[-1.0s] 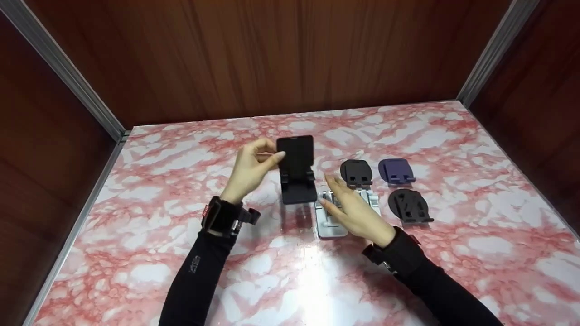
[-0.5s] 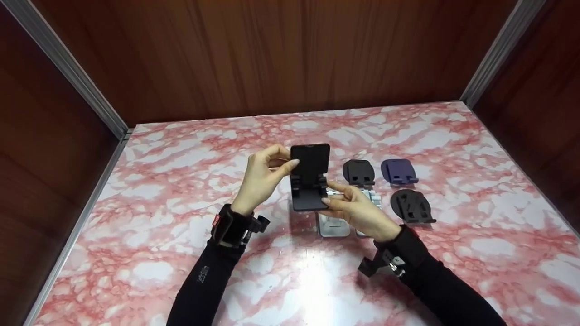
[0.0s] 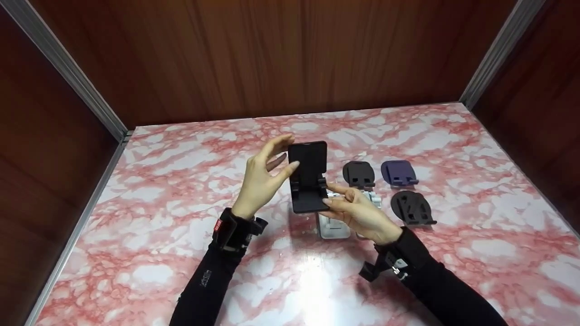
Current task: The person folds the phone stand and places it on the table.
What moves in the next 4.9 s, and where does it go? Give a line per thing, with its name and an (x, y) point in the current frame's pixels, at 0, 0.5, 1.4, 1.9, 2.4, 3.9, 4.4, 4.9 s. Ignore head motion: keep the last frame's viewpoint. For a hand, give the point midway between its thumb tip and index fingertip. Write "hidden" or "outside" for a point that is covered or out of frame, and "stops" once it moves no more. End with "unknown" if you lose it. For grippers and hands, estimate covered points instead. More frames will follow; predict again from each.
black rectangular folding phone stand: (308, 177) (305, 181) (304, 184) (306, 184) (312, 186) (328, 170) stops
left hand: (302, 148) (306, 158) (305, 158) (303, 158) (310, 163) (316, 155) (317, 162) (319, 162)
right hand: (329, 188) (326, 193) (325, 195) (325, 192) (332, 187) (346, 169) stops

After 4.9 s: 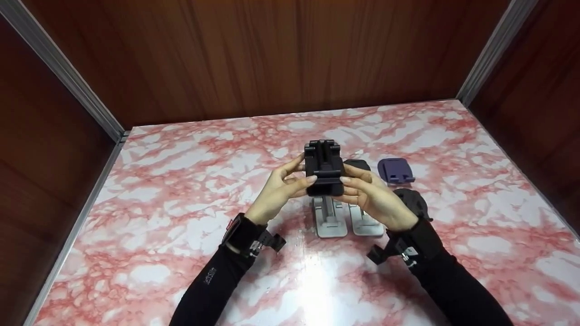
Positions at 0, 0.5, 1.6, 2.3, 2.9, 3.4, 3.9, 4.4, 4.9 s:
left hand: (314, 161) (316, 164) (316, 166) (311, 165) (279, 171) (270, 174) unknown
right hand: (344, 168) (344, 168) (345, 171) (350, 167) (347, 161) (334, 160) (331, 168) (337, 163) (349, 143)

